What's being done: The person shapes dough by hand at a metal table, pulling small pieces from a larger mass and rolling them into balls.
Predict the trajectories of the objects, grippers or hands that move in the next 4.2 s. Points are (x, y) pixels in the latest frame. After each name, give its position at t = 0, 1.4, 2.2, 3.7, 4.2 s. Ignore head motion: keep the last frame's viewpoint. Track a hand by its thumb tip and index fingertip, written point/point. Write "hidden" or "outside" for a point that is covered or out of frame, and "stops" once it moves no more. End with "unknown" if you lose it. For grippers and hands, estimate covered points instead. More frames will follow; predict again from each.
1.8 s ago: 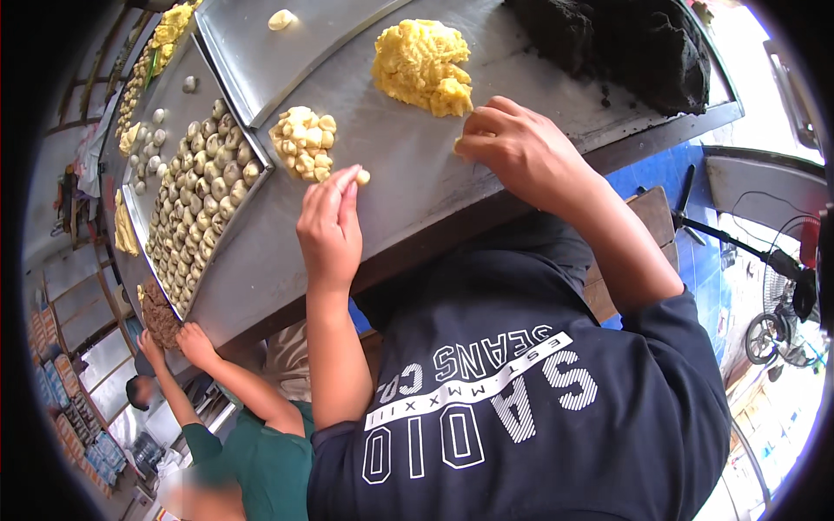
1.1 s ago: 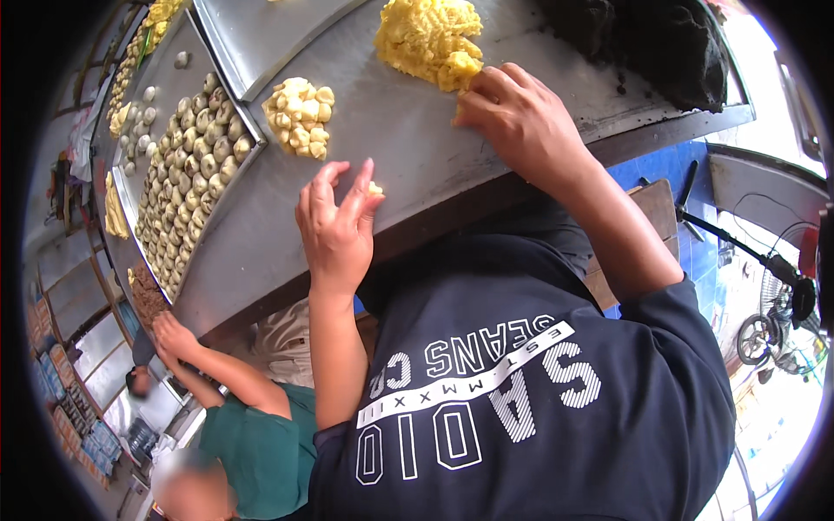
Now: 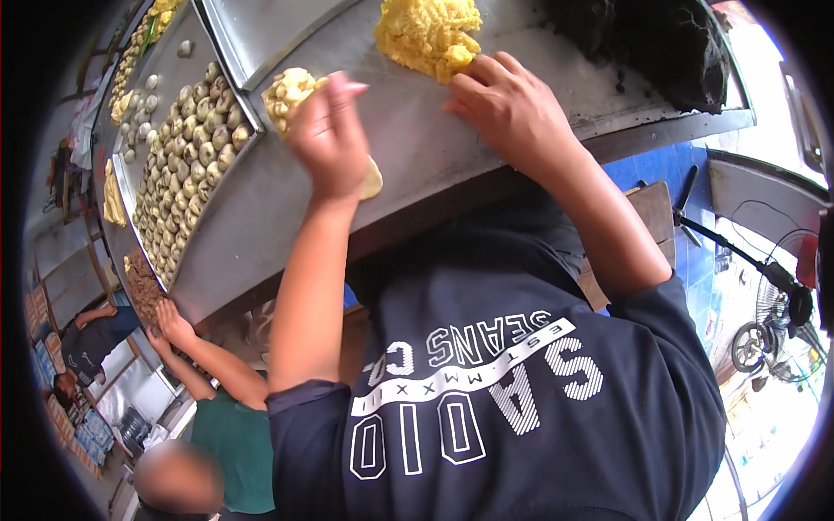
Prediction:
pale dough piece: (370, 178) (372, 177) (378, 175) (400, 203) (385, 188)
left hand: (372, 91)/(372, 95) (423, 178)/(386, 159) (414, 184)/(398, 172) (445, 208)/(409, 189) (432, 188)/(414, 185)
right hand: (459, 104)/(472, 98) (410, 195)/(389, 188) (487, 110)/(483, 96) (400, 191)/(393, 154) (460, 81)/(442, 62)

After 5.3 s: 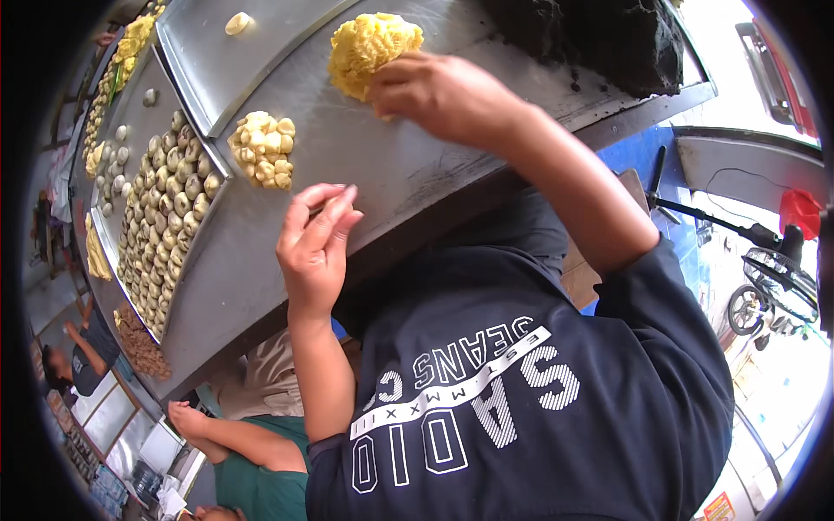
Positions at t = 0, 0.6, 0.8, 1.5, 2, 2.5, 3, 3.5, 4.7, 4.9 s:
pale dough piece: hidden (357, 221) (355, 224) (352, 223) (324, 171) hidden hidden hidden hidden hidden
pale dough piece: hidden hidden hidden hidden hidden (257, 159) (311, 196) (320, 221) stops
small lump of yellow filling: hidden (393, 147) (421, 136) (398, 141) (404, 140) (407, 145) (427, 141) (416, 136) (432, 141) (436, 142)
left hand: (354, 213)/(352, 189) (362, 227)/(351, 186) (361, 219)/(345, 185) (346, 201)/(331, 184) (316, 189)/(288, 169) (275, 157)/(250, 161) (322, 200)/(306, 188) (335, 226)/(319, 209) (341, 144)/(331, 148) (312, 228)/(298, 220)
right hand: (399, 110)/(387, 104) (413, 160)/(396, 139) (433, 151)/(421, 137) (419, 160)/(404, 154) (424, 155)/(404, 147) (430, 153)/(409, 138) (443, 153)/(427, 139) (432, 145)/(429, 133) (420, 142)/(408, 130) (450, 149)/(438, 131)

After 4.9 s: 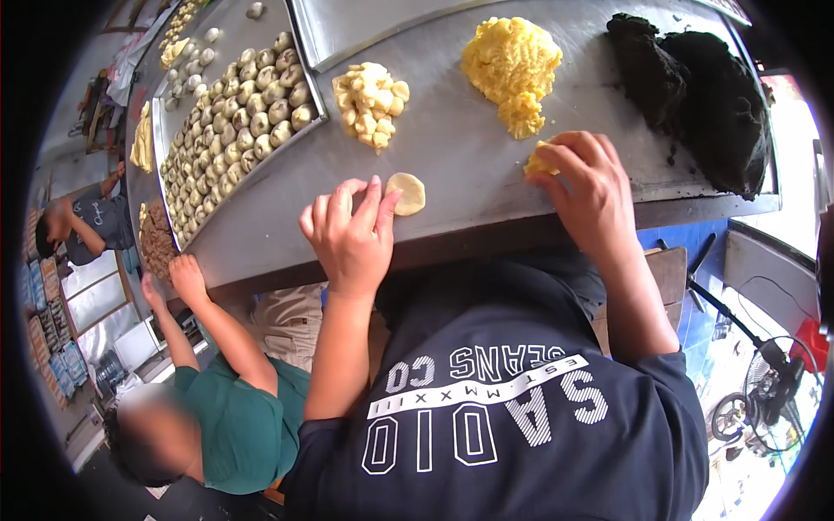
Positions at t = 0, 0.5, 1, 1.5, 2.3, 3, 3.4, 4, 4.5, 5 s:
pale dough piece: (405, 194) (429, 176) (427, 203) (431, 193) (420, 198) (425, 214) (380, 197) (355, 220) (365, 215) (430, 182)
small lump of yellow filling: (541, 162) (438, 172) (431, 201) (433, 192) (421, 199) hidden hidden hidden hidden hidden
small lump of yellow filling: hidden hidden hidden hidden hidden hidden hidden (481, 120) (440, 152) (535, 113)
left hand: (390, 194)/(378, 181) (406, 174)/(399, 146) (470, 211)/(442, 186) (469, 215)/(447, 190) (463, 217)/(439, 194) (478, 244)/(440, 214) (409, 189)/(409, 204) (316, 192)/(359, 217) (353, 192)/(377, 203) (433, 181)/(425, 147)
right hand: (550, 173)/(547, 152) (456, 199)/(446, 178) (454, 240)/(433, 218) (529, 145)/(523, 118) (493, 168)/(491, 159) (512, 130)/(503, 108) (521, 134)/(509, 122) (500, 151)/(500, 139) (459, 184)/(456, 168) (550, 123)/(540, 113)

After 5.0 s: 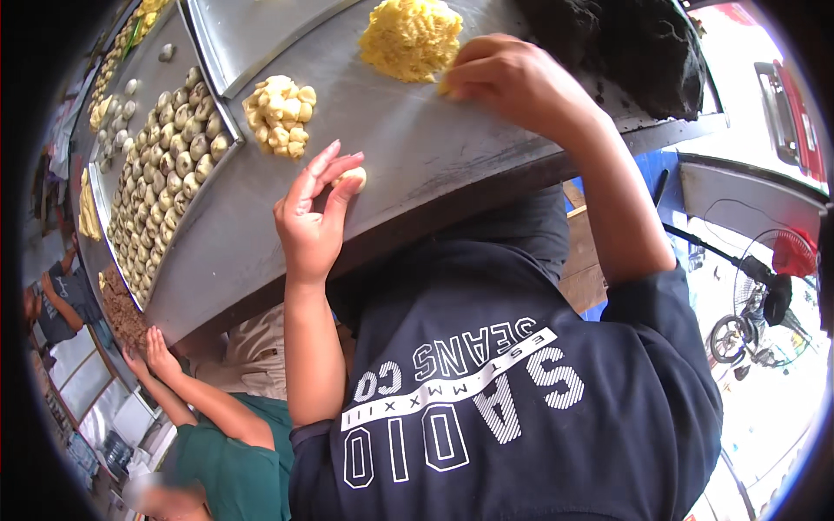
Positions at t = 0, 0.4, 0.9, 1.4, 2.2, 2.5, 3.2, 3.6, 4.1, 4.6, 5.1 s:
pale dough piece: (354, 180) (357, 190) (358, 196) (356, 194) (367, 193) (301, 87) hidden hidden hidden hidden hidden
pale dough piece: hidden hidden hidden hidden hidden hidden (331, 178) (311, 184) (342, 186) (347, 190) (353, 196)
small lump of yellow filling: (447, 86) (392, 183) (441, 121) (412, 123) (431, 132) (424, 111) (450, 98) (452, 120) hidden hidden hidden
left hand: (357, 177)/(343, 146) (362, 207)/(348, 149) (359, 193)/(347, 158) (352, 200)/(350, 191) (373, 156)/(361, 156) (287, 140)/(271, 136) (334, 182)/(329, 170) (314, 191)/(301, 174) (353, 189)/(340, 174) (391, 91)/(362, 107) (364, 95)/(363, 101)
right hand: (465, 92)/(453, 85) (433, 210)/(402, 198) (447, 138)/(428, 121) (436, 137)/(417, 120) (455, 149)/(438, 143) (455, 134)/(438, 125) (458, 118)/(454, 101) (466, 134)/(455, 116) (434, 127)/(440, 118) (445, 141)/(437, 123) (425, 127)/(431, 123)

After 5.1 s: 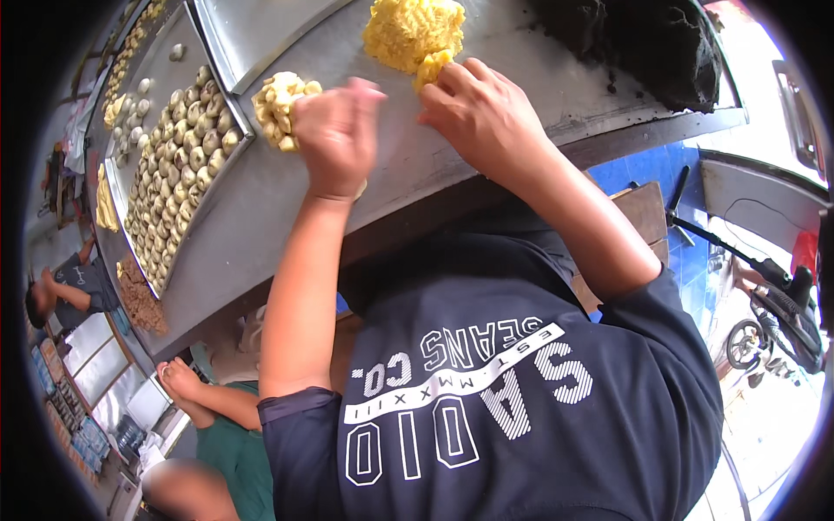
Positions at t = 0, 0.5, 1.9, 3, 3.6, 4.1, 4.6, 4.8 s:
pale dough piece: (360, 188) (353, 183) (362, 184) (385, 213) (364, 202) (364, 189) (364, 177) (365, 186)
small lump of yellow filling: hidden (438, 133) (364, 183) hidden hidden hidden hidden hidden
left hand: (369, 89)/(369, 95) (339, 179)/(336, 175) (380, 193)/(378, 171) (431, 228)/(390, 203) (418, 210)/(384, 202) (334, 180)/(353, 205) (361, 169)/(358, 135) (360, 190)/(363, 147)
right hand: (432, 120)/(438, 115) (451, 141)/(434, 116) (462, 105)/(454, 100) (387, 205)/(382, 169) (429, 86)/(425, 78) (424, 78)/(401, 59) (438, 128)/(428, 124) (449, 113)/(437, 103)

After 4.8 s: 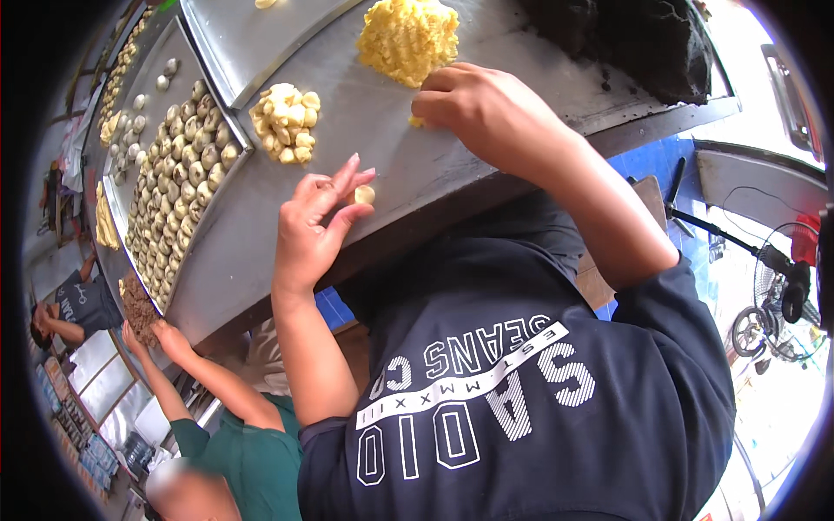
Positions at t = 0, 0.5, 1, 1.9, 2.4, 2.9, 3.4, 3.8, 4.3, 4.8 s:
pale dough piece: hidden hidden hidden (299, 152) (316, 183) (291, 187) (317, 182) (325, 196) (330, 202) hidden
small lump of yellow filling: (418, 119) (385, 156) (431, 88) (401, 150) (432, 130) (431, 126) (447, 132) (447, 126) (440, 118) (428, 115)
left hand: (359, 200)/(360, 156) (369, 192)/(336, 154) (351, 201)/(344, 196) (310, 152)/(290, 146) (321, 192)/(306, 183) (286, 190)/(281, 185) (316, 189)/(309, 174) (321, 205)/(313, 198) (343, 215)/(328, 196) (392, 119)/(386, 126)
right hand: (444, 116)/(432, 107) (406, 179)/(387, 167) (446, 118)/(426, 107) (426, 168)/(405, 157) (439, 153)/(423, 145) (447, 146)/(431, 124) (450, 138)/(441, 129) (345, 195)/(341, 178) (441, 138)/(435, 123) (435, 136)/(428, 116)

